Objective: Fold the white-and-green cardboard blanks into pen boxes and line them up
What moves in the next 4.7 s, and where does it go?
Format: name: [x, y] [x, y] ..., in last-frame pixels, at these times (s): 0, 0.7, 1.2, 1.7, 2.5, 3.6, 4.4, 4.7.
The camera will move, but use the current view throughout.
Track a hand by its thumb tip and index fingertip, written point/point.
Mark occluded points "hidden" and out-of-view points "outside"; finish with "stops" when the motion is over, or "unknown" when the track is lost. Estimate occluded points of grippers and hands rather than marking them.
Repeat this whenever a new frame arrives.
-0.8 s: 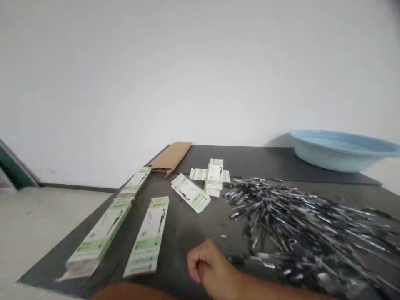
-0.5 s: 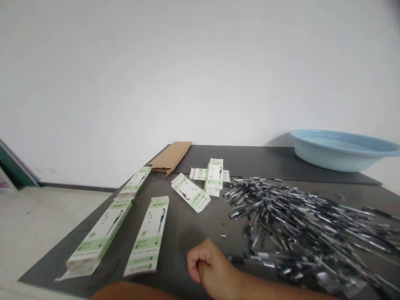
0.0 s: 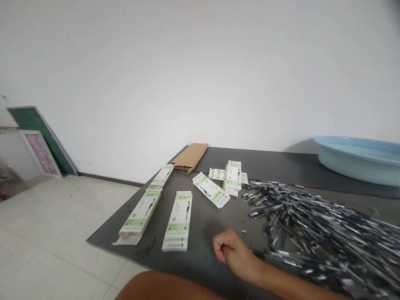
white-and-green pen box: [179, 220] [179, 220] [182, 217] [199, 212] [217, 210] [196, 238] [206, 244] [208, 241]
right hand: [225, 260]/[223, 264] [187, 206]/[189, 197] [199, 204]/[200, 195] [209, 207]/[210, 195] [234, 195]/[230, 187] [215, 230]/[213, 209] [211, 228]/[210, 212] [212, 228]/[210, 206]

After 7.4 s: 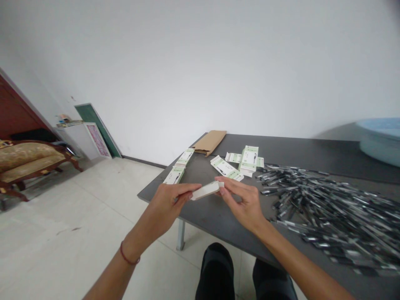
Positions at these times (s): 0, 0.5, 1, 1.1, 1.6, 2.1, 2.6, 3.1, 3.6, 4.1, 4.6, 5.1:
white-and-green pen box: [207, 190] [208, 187] [205, 187] [206, 187] [213, 186] [214, 188] [209, 188] [204, 187] [195, 180] [189, 183] [186, 187] [193, 178]
left hand: [192, 192]/[203, 187] [195, 192]/[201, 182] [193, 188]/[204, 184] [195, 187]/[206, 185] [201, 199]/[211, 181] [204, 196]/[211, 184] [205, 193]/[207, 184] [200, 190]/[200, 177] [191, 174]/[191, 164] [184, 170]/[184, 159] [180, 165]/[181, 156] [192, 175]/[189, 158]
right hand: [223, 190]/[215, 186] [220, 190]/[213, 185] [224, 187]/[216, 181] [220, 188]/[217, 182] [222, 186]/[222, 182] [226, 188]/[224, 185] [221, 191]/[219, 185] [224, 184]/[217, 174] [207, 169]/[202, 164] [206, 166]/[195, 162] [201, 182]/[194, 156] [207, 173]/[195, 155]

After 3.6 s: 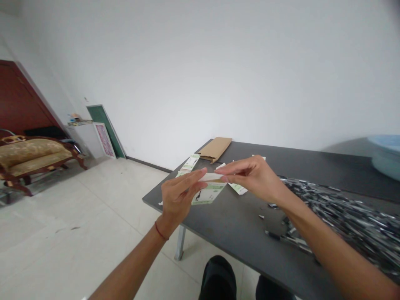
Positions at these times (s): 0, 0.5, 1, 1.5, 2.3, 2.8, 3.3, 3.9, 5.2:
white-and-green pen box: [209, 189] [203, 191] [200, 196] [208, 187] [211, 190] [214, 186] [215, 186] [213, 182] [214, 174]
left hand: [205, 182]/[206, 172] [197, 178]/[200, 168] [194, 173]/[196, 164] [206, 183]/[205, 167] [203, 176]/[207, 169] [206, 175]/[209, 170] [205, 174]/[208, 169] [206, 176]/[208, 169] [203, 186]/[212, 179]
right hand: [221, 178]/[216, 173] [220, 175]/[210, 171] [214, 191]/[210, 165] [220, 183]/[213, 165] [220, 184]/[222, 165] [225, 179]/[225, 172] [225, 178]/[229, 166] [224, 179]/[224, 174] [223, 180]/[220, 172]

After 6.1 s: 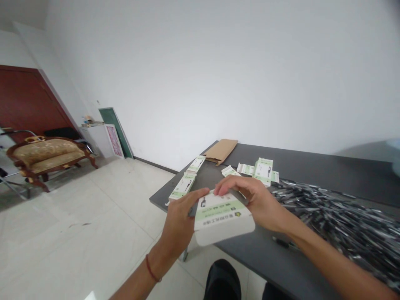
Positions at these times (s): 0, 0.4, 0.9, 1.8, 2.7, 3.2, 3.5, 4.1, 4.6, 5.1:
white-and-green pen box: [219, 212] [222, 209] [226, 211] [230, 215] [230, 213] [227, 212] [229, 196] [218, 195] [213, 195] [208, 196]
left hand: [208, 209]/[211, 193] [207, 209]/[212, 194] [207, 207]/[217, 193] [214, 210]/[219, 193] [211, 210]/[219, 196] [213, 210]/[219, 197] [219, 218]/[216, 203] [222, 215]/[207, 192] [214, 206]/[204, 191] [245, 267]/[243, 268]
right hand: [222, 208]/[220, 197] [228, 231]/[221, 190] [237, 192]/[236, 210] [243, 200]/[241, 219] [245, 194]/[244, 217] [237, 198]/[238, 218] [243, 165]/[243, 186] [220, 194]/[229, 185] [230, 184]/[238, 167] [224, 188]/[225, 184]

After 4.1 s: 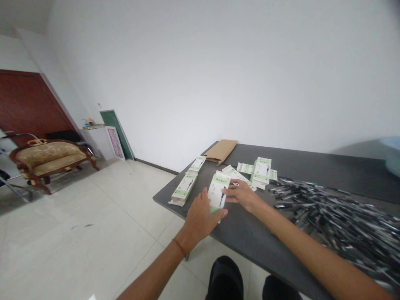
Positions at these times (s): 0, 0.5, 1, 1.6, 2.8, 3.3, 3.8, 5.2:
white-and-green pen box: [218, 193] [213, 193] [210, 194] stops
white-and-green pen box: [239, 178] [239, 178] [239, 178] [239, 178] [239, 178] [239, 178] [239, 178] [243, 163]
left hand: [223, 211]/[208, 189] [215, 203]/[205, 189] [244, 258]/[243, 259] [238, 246]/[237, 255] [240, 246]/[236, 255] [238, 247]/[236, 255] [239, 246]/[236, 254] [235, 242]/[239, 253]
right hand: [220, 191]/[229, 183] [230, 182]/[237, 166] [224, 186]/[225, 182] [222, 195]/[223, 191] unknown

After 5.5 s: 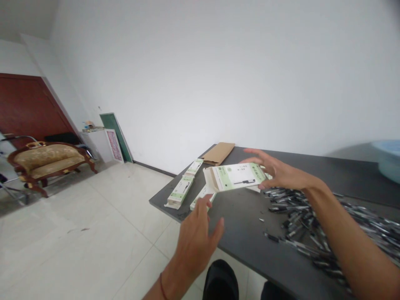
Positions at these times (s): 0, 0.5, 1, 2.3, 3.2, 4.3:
white-and-green pen box: [236, 177] [232, 200] [219, 208] [216, 205] [218, 207] [217, 209]
left hand: [218, 219]/[213, 199] [203, 212]/[209, 213] [209, 232]/[216, 227] [203, 239]/[210, 229] [198, 238]/[207, 228] [219, 246]/[229, 237]
right hand: [259, 187]/[244, 152] [254, 198]/[233, 164] [231, 210]/[216, 202] [232, 201]/[241, 215] [232, 205]/[240, 216] [232, 204]/[241, 205]

